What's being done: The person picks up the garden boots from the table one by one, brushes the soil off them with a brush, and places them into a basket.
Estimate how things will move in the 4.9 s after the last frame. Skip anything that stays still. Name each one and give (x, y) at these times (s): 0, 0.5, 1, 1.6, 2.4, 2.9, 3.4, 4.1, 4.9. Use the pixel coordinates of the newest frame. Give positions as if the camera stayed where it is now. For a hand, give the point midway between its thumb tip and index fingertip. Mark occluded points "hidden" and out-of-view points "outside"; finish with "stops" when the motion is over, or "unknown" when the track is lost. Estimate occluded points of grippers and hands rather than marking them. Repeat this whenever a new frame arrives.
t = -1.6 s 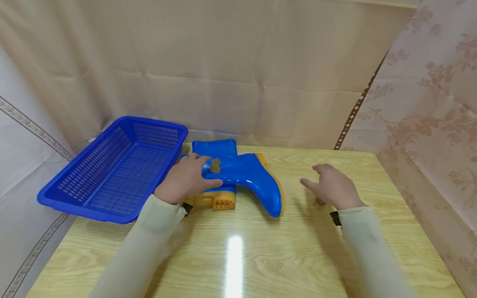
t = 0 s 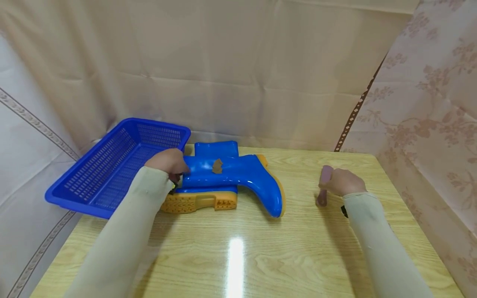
blue rubber boot with yellow sole: (242, 173) (241, 173) (242, 173) (242, 173) (244, 166) (245, 165) (246, 165) (253, 164) (265, 161)
left hand: (184, 174) (182, 177) (187, 176) (189, 170) (193, 150) (198, 143) (199, 147) (216, 139) (227, 130)

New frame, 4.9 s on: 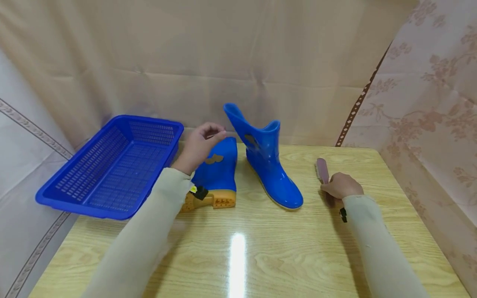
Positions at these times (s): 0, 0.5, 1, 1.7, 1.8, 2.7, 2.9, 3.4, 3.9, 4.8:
blue rubber boot with yellow sole: (265, 158) (267, 155) (266, 155) (266, 153) (265, 151) (258, 150) (258, 152) (258, 151) (251, 146) (255, 149)
pink cleaning brush: (324, 177) (317, 165) (312, 160) (312, 149) (313, 147) (291, 144) (280, 146) (282, 144) (281, 144) (278, 142)
left hand: (225, 127) (247, 124) (245, 127) (246, 133) (245, 132) (236, 138) (235, 140) (235, 142) (228, 139) (231, 142)
right hand: (326, 192) (321, 175) (316, 166) (314, 159) (314, 156) (293, 153) (285, 153) (288, 151) stops

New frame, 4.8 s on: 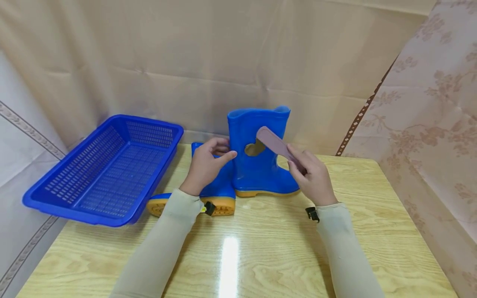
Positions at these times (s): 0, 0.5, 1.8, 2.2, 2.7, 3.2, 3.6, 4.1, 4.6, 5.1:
pink cleaning brush: (282, 149) (266, 155) (271, 155) stops
right hand: (289, 156) (275, 164) (278, 163) (283, 163) (279, 164) stops

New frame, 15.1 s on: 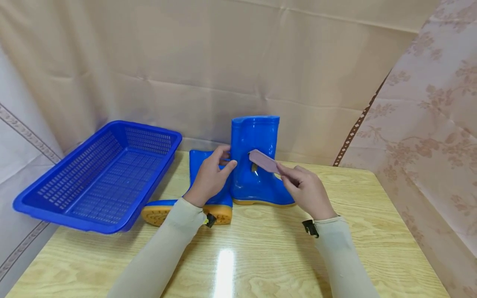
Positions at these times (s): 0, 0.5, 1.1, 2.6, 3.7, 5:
pink cleaning brush: (274, 166) (274, 162) (275, 169) (274, 163) (272, 169) (309, 149)
right hand: (280, 171) (280, 169) (281, 174) (281, 169) (281, 176) (308, 168)

